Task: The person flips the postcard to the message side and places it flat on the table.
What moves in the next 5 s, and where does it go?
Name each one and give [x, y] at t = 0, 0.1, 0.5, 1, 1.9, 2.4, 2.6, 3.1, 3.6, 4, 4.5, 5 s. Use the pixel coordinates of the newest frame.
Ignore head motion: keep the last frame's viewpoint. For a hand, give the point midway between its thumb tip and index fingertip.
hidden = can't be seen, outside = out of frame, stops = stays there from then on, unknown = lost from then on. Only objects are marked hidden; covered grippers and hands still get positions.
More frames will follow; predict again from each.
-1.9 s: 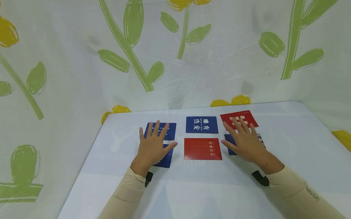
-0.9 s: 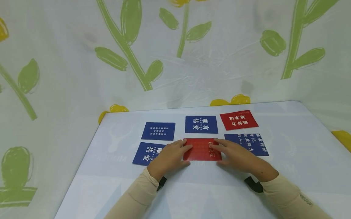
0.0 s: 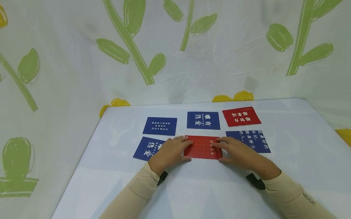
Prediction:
left hand: [191, 152] [191, 152] [191, 153] [191, 153] [191, 152] [192, 152] [192, 152] [191, 152] [191, 152] [189, 147] [188, 143] [190, 140]
right hand: [216, 155] [216, 155] [216, 155] [216, 155] [216, 155] [216, 154] [216, 155] [216, 154] [216, 153] [215, 151] [216, 148] [218, 146]

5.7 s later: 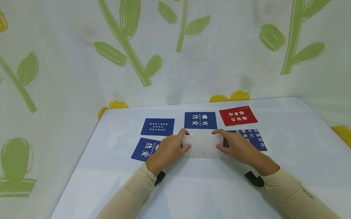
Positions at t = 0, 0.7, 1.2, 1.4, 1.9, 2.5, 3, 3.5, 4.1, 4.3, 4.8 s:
left hand: [189, 141] [189, 145] [189, 147] [191, 150] [192, 155] [192, 156] [192, 156] [192, 156] [193, 152] [199, 147] [210, 141]
right hand: [213, 142] [213, 146] [212, 148] [212, 149] [220, 144] [230, 146] [239, 146] stops

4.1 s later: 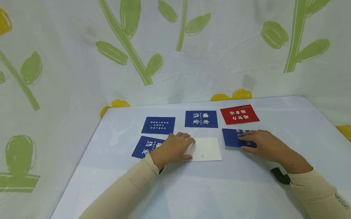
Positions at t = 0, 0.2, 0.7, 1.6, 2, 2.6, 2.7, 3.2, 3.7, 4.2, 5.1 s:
blue postcard with several lines of white text: [244, 139] [244, 138] [243, 138] [237, 144] [237, 144] [238, 140] [237, 140] [238, 141] [239, 141] [240, 144] [241, 147]
left hand: [193, 151] [199, 146] [210, 140] [224, 146] [223, 144] [222, 140] [222, 141] [222, 138] [223, 134] [226, 144] [226, 155]
right hand: [240, 147] [240, 147] [240, 147] [238, 148] [238, 147] [245, 136] [246, 134] [247, 131] [245, 131] [245, 136] [242, 142]

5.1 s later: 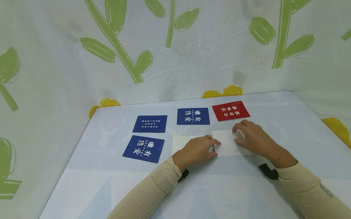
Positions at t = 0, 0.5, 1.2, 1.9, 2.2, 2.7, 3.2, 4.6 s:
red postcard with large white characters: [231, 111] [231, 111] [231, 111] [231, 111] [229, 111] [229, 112] [229, 112] [231, 119]
right hand: [234, 139] [234, 140] [233, 142] [229, 123] [227, 117] [227, 116] [227, 118] [230, 124]

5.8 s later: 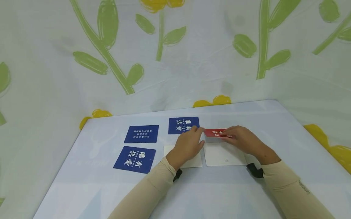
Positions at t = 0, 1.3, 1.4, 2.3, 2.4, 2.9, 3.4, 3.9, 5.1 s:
red postcard with large white characters: [220, 133] [224, 129] [224, 129] [223, 126] [223, 125] [222, 126] [221, 129] stops
left hand: [205, 138] [207, 130] [207, 130] [207, 121] [207, 120] [209, 124] [210, 132] [209, 135] [177, 143]
right hand: [221, 139] [233, 130] [234, 128] [236, 118] [237, 118] [232, 127] [227, 134] [226, 137] [224, 138]

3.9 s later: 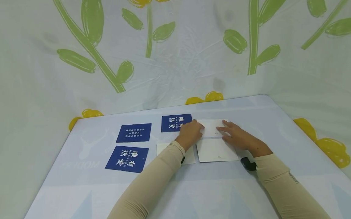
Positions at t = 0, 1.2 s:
left hand: [202, 132] [169, 142]

